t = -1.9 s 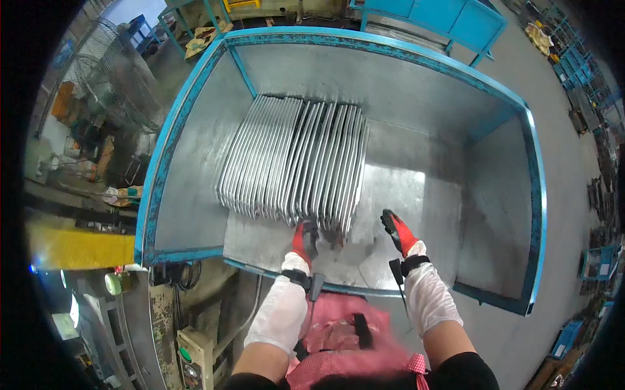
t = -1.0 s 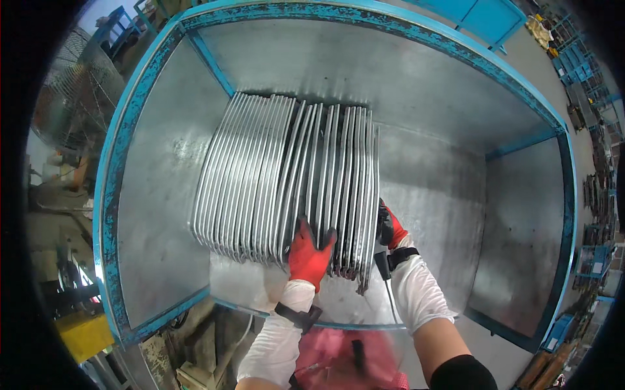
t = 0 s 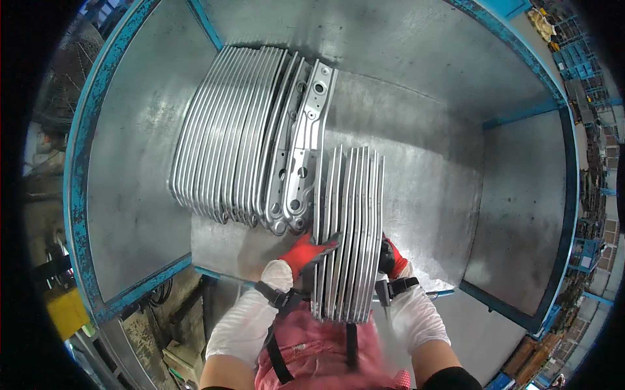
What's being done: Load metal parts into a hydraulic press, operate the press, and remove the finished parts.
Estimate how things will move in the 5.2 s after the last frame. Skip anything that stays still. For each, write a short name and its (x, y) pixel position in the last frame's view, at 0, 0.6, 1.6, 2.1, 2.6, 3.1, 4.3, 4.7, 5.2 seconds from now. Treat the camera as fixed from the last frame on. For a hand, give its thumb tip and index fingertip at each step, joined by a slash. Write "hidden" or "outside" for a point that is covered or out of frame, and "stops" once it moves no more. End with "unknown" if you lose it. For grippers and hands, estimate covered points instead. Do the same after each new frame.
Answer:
stack of stamped metal brackets: (348, 234) (364, 254) (188, 372) (138, 368) (132, 372) (127, 366) (123, 354) (123, 353) (121, 359)
left hand: (335, 243)/(325, 229) (352, 286)/(336, 260) outside (155, 383)/(154, 376) (158, 389)/(156, 380) outside (144, 384)/(128, 383) (141, 382)/(123, 381) (155, 383)/(134, 380)
right hand: (378, 235)/(368, 235) (391, 253)/(383, 253) (170, 382)/(173, 371) (129, 388)/(125, 369) (125, 382)/(109, 366) (133, 379)/(109, 370) (115, 329)/(103, 318) (114, 331)/(105, 318) (114, 373)/(100, 362)

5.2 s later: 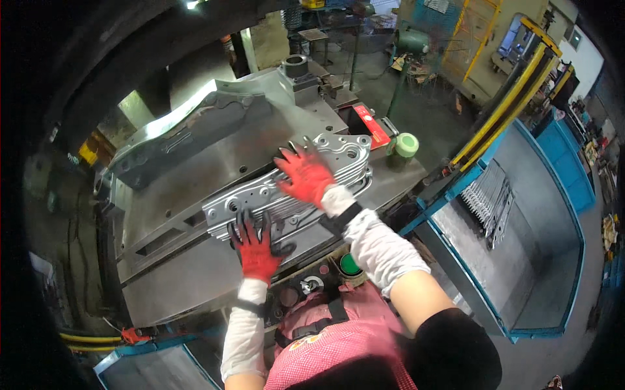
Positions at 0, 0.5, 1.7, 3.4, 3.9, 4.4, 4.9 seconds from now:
left hand: (289, 248)/(263, 216) (260, 256)/(230, 228) (225, 251)/(199, 243) stops
right hand: (277, 179)/(280, 153) (264, 189)/(271, 163) stops

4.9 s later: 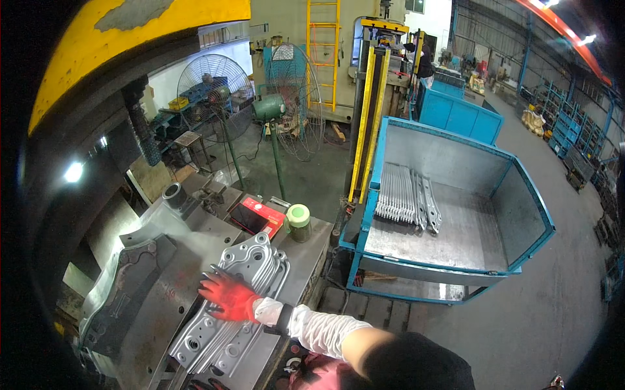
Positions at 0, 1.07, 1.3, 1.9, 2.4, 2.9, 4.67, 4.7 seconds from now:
left hand: (216, 381)/(191, 383) (215, 380)/(191, 381) (216, 382)/(192, 382) (216, 381)/(192, 381) (216, 381)/(192, 381) (217, 380)/(197, 379) (224, 385)/(203, 386) (224, 386)/(203, 387)

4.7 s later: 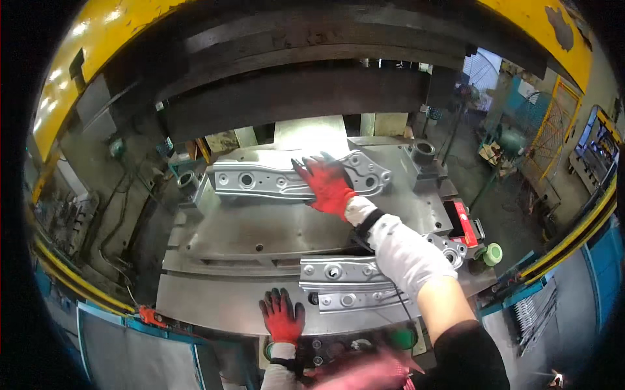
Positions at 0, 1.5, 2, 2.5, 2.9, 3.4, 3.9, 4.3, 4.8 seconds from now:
left hand: (300, 308)/(283, 292) (291, 305)/(268, 295) (274, 337)/(260, 340) (272, 330)/(263, 334) stops

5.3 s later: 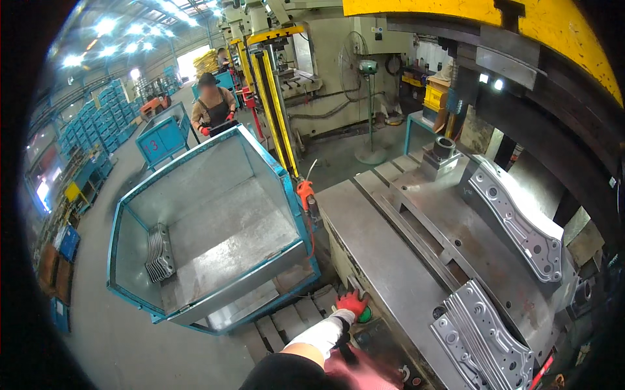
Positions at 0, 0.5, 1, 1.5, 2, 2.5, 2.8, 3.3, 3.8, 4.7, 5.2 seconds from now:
left hand: (369, 297)/(356, 289) (369, 296)/(356, 289) (369, 296)/(356, 289) (369, 297)/(356, 289) (369, 297)/(356, 290) (359, 291)/(349, 284) (360, 292)/(349, 285) (358, 293)/(348, 286) (361, 293)/(349, 285) (355, 306)/(350, 290) (355, 309)/(351, 287)

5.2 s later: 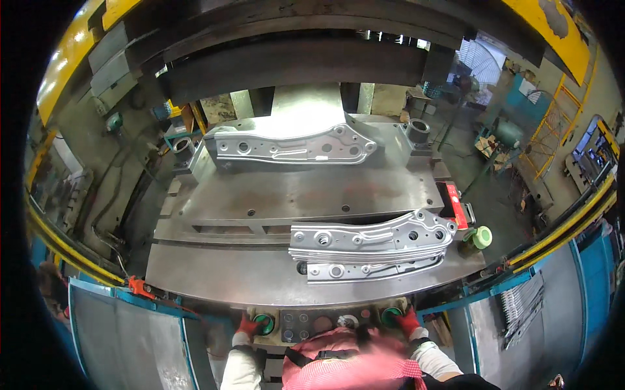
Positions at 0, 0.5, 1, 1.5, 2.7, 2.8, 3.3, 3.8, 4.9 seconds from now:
stamped metal bracket: (297, 148) (297, 148) (297, 148) (297, 148) (291, 147) (285, 152) (215, 271) (235, 276) (234, 275)
left hand: (266, 321)/(245, 310) (266, 322)/(243, 310) (263, 321)/(242, 307) (246, 315)/(243, 308) (296, 145)/(299, 131) (291, 155)/(297, 139) (199, 272)/(203, 257) (227, 270)/(228, 260) (302, 277)/(284, 254)
right hand: (390, 318)/(408, 304) (388, 317)/(406, 303) (388, 314)/(407, 300) (409, 309)/(419, 296) (355, 235)/(363, 214) (353, 239)/(361, 216) (359, 239)/(365, 214) (361, 238)/(366, 213) (364, 236)/(368, 212)

